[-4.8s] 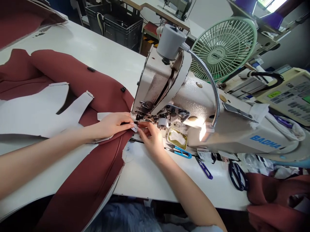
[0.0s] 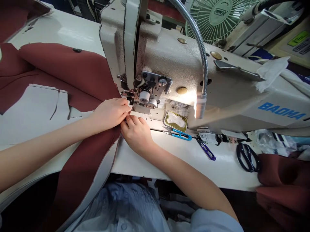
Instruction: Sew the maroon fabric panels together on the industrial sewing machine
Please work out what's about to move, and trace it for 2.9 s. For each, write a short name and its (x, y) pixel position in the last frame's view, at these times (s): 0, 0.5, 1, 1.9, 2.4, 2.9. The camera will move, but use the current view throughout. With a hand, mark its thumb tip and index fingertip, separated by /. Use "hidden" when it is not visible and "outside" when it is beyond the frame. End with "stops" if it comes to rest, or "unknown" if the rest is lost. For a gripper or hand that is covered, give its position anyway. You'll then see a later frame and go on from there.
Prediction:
maroon fabric panel assembly with white lining pieces: (80, 102) (84, 97) (82, 95) (76, 88) (73, 82) (64, 79)
left hand: (126, 111)/(125, 116) (128, 110)/(125, 115) (111, 123)/(120, 122) (127, 112)/(127, 115) (125, 110)/(127, 113) unknown
right hand: (124, 126)/(123, 123) (126, 124)/(124, 125) (126, 138)/(124, 140) (131, 139)/(130, 129) (128, 129)/(129, 120) (131, 120)/(128, 114)

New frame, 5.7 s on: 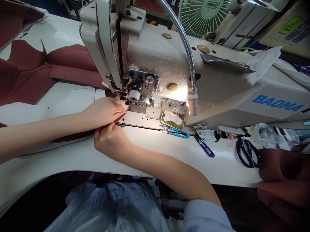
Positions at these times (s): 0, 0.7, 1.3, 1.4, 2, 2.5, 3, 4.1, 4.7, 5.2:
maroon fabric panel assembly with white lining pieces: (61, 74) (58, 73) (57, 71) (56, 70) (49, 66) (48, 64) (43, 62) (39, 58) (38, 56) (37, 56)
right hand: (106, 132)/(105, 132) (97, 132)/(99, 135) (94, 149)/(95, 154) (96, 148)/(98, 152) (112, 142)/(113, 145) (116, 139)/(115, 141) (117, 136)/(114, 134) (118, 132)/(115, 127) (121, 137)/(116, 132) (120, 133)/(115, 125)

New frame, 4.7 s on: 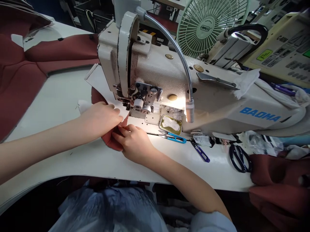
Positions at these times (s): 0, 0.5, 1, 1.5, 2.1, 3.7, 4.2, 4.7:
maroon fabric panel assembly with white lining pieces: (51, 64) (49, 64) (53, 64) (52, 64) (44, 59) (8, 63) hidden hidden
left hand: (115, 124)/(115, 123) (117, 121)/(121, 119) (117, 116)/(120, 120) (116, 119)/(118, 124) (119, 117)/(121, 122) (118, 102)/(123, 106) unknown
right hand: (121, 141)/(116, 136) (121, 137)/(116, 130) (119, 130)/(118, 126) (121, 131)/(119, 127) (125, 128)/(123, 126) (126, 122)/(124, 115) (125, 122)/(121, 116) (124, 123)/(122, 117)

